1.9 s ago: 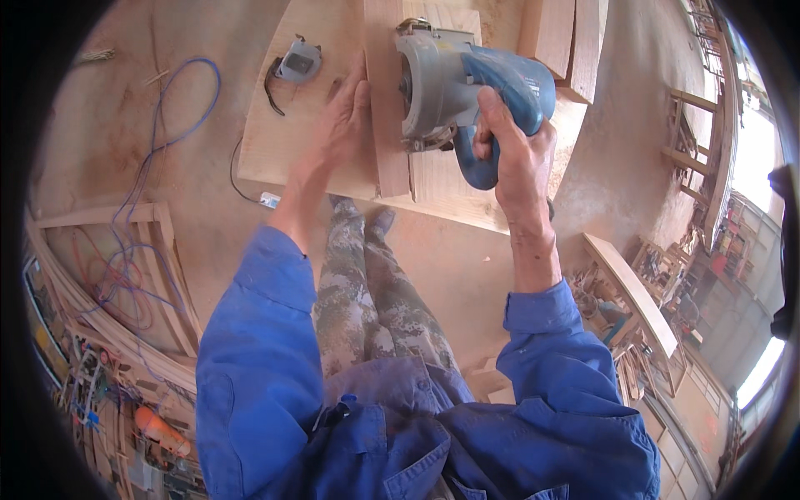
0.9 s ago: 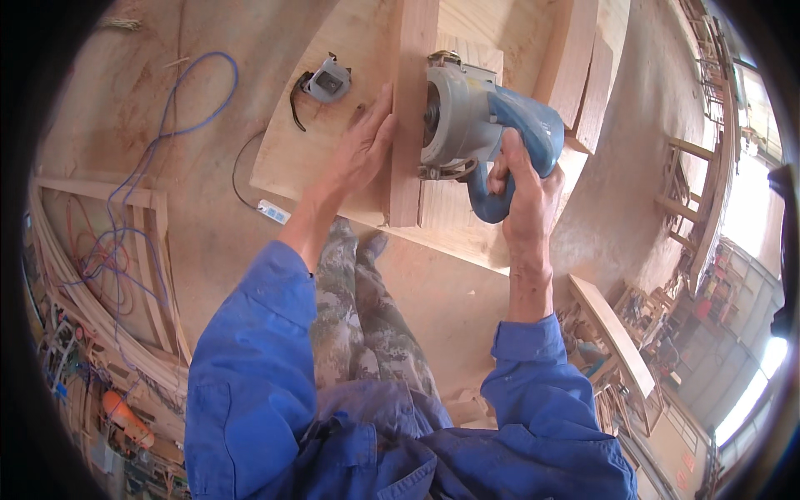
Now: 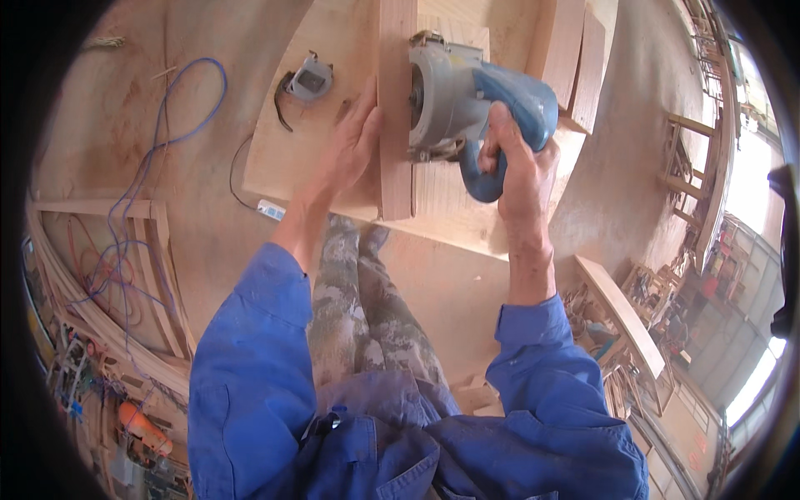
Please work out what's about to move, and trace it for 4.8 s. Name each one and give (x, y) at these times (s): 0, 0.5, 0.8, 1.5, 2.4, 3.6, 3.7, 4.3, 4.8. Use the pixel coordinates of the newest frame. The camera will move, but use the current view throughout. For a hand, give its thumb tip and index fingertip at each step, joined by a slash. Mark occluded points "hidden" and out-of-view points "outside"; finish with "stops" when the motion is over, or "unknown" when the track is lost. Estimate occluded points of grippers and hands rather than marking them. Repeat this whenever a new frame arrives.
blue and grey circular saw with wooden base board: (476, 106) (484, 98) (491, 92) (491, 94) (479, 84) (483, 60) (484, 59) (485, 54) (478, 50)
right hand: (495, 105)/(490, 127) (490, 106)/(484, 122) (478, 107)/(475, 120) (471, 110)/(473, 118) (492, 84)/(486, 99) (486, 75)/(484, 94) (486, 75)/(484, 93) (488, 52)/(488, 74) (492, 48)/(488, 62)

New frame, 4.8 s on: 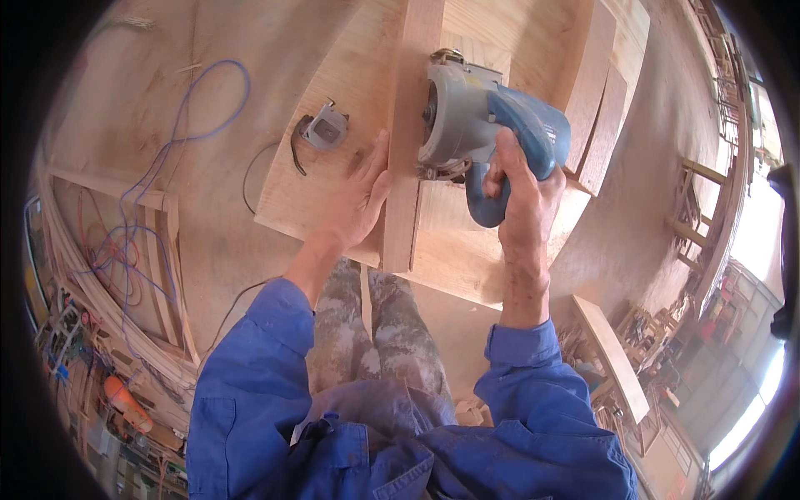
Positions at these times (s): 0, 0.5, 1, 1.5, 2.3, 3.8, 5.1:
blue and grey circular saw with wooden base board: (489, 129) (487, 126) (517, 256) (554, 299) (502, 251) (481, 240) (488, 191)
left hand: (388, 173)/(385, 136) (388, 174)/(386, 134) (385, 164)/(383, 126) (328, 114)/(306, 85) (382, 178)/(380, 140) (386, 175)/(387, 138) (384, 187)/(384, 148)
right hand: (502, 131)/(497, 141) (502, 127)/(497, 140) (548, 252)/(532, 253) (593, 309)/(572, 303) (517, 267)/(509, 265) (498, 248)/(493, 263) (480, 209)/(477, 218)

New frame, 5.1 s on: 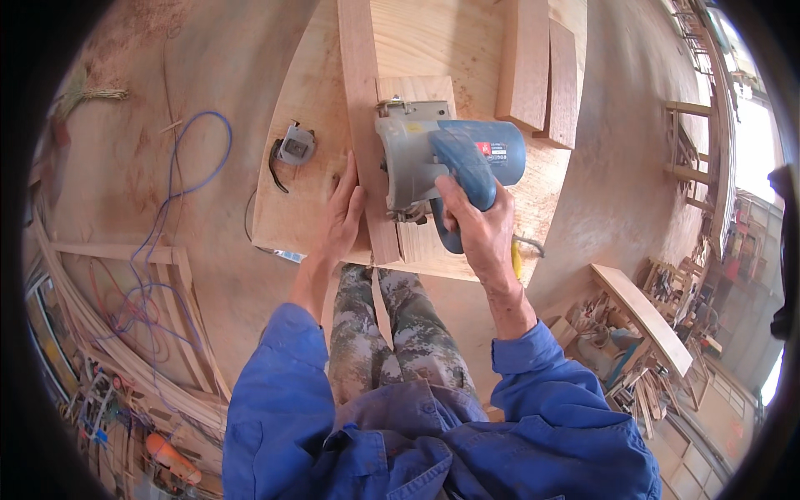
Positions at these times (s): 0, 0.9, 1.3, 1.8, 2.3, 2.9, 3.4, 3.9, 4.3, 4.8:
blue and grey circular saw with wooden base board: (445, 161) (440, 138) (429, 128) (424, 121) (421, 108) (421, 104) (420, 100) (422, 101) (423, 103) (421, 93)
right hand: (440, 179)/(443, 190) (434, 152)/(440, 164) (441, 137)/(446, 147) (443, 127)/(448, 126) (441, 108)/(446, 116) unknown

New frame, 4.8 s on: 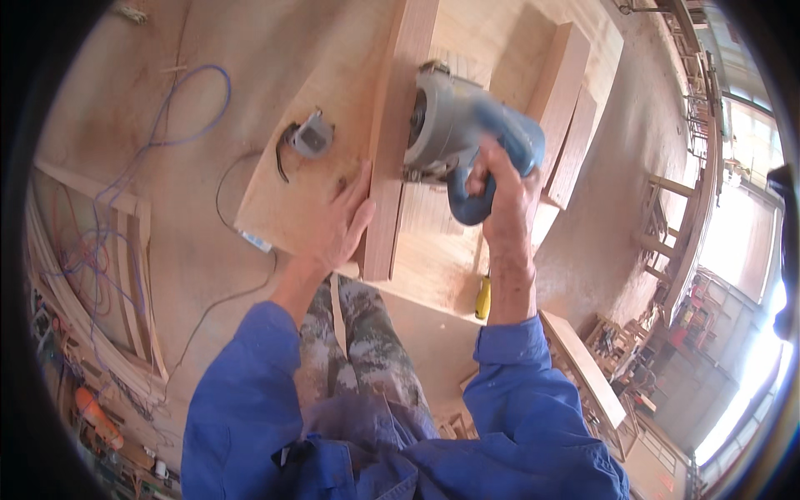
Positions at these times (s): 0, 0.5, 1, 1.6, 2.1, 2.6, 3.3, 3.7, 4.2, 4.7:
blue and grey circular saw with wooden base board: (470, 130) (472, 130) (471, 135) (469, 128) (471, 127) (484, 129) (486, 131) (484, 128) (476, 129) (471, 125)
right hand: (486, 138)/(482, 151) (487, 132)/(485, 152) (484, 135)/(483, 145) (487, 134)/(487, 135) (489, 130)/(487, 143) (484, 131)/(477, 146) (468, 125)/(462, 137) (463, 116)/(462, 119) (478, 120)/(469, 133) (486, 121)/(480, 130)

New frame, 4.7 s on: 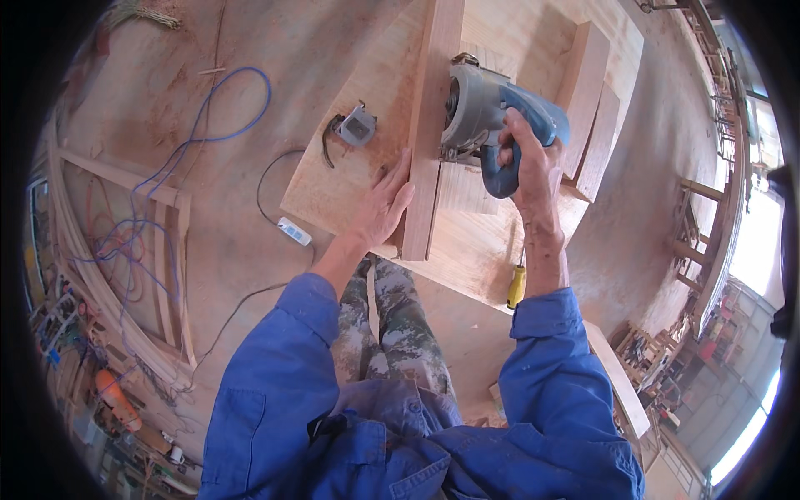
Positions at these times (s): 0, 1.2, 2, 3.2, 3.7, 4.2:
blue and grey circular saw with wooden base board: (500, 116) (570, 269) (516, 251) (535, 248) (524, 231) (538, 238)
red and grey tape measure: (358, 126) (358, 126) (358, 126) (328, 173) (347, 220) (382, 180)
left hand: (411, 186)/(407, 152) (404, 178)/(402, 145) (376, 184)/(367, 162) (344, 183)/(316, 150) (329, 206)/(350, 190) (394, 169)/(399, 161)
right hand: (512, 112)/(508, 121) (627, 275)/(604, 277) (591, 242)/(571, 250) (586, 255)/(575, 253) (579, 258)/(567, 255) (586, 277)/(576, 271)

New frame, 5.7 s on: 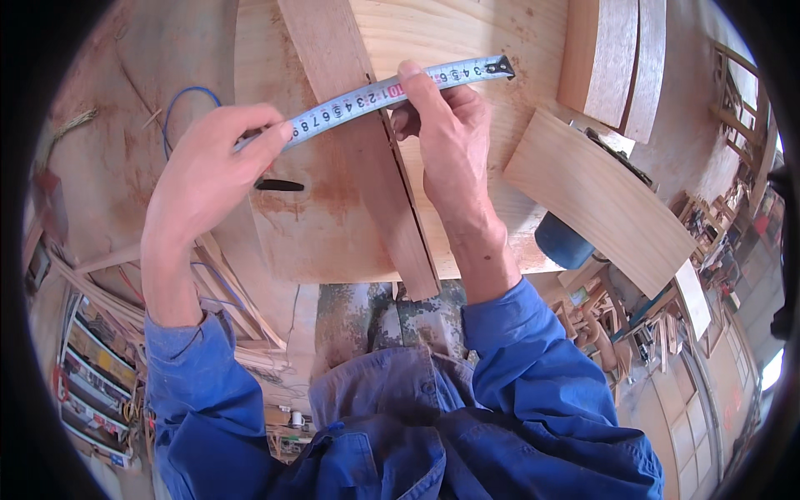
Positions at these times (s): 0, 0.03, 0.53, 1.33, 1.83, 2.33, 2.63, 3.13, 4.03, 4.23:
red and grey tape measure: (248, 147) (256, 139) (248, 162) (289, 140) (274, 147) (268, 145) (268, 143) (269, 137) stops
left hand: (290, 125)/(265, 149) (298, 121)/(271, 143) (278, 126)/(265, 153) (328, 106)/(289, 131) (324, 107)/(295, 137) (332, 106)/(288, 133) (336, 103)/(291, 133) (347, 95)/(295, 130) stops
right hand: (405, 70)/(394, 93) (402, 69)/(393, 93) (429, 177)/(430, 160) (417, 68)/(404, 96) (411, 64)/(400, 97) stops

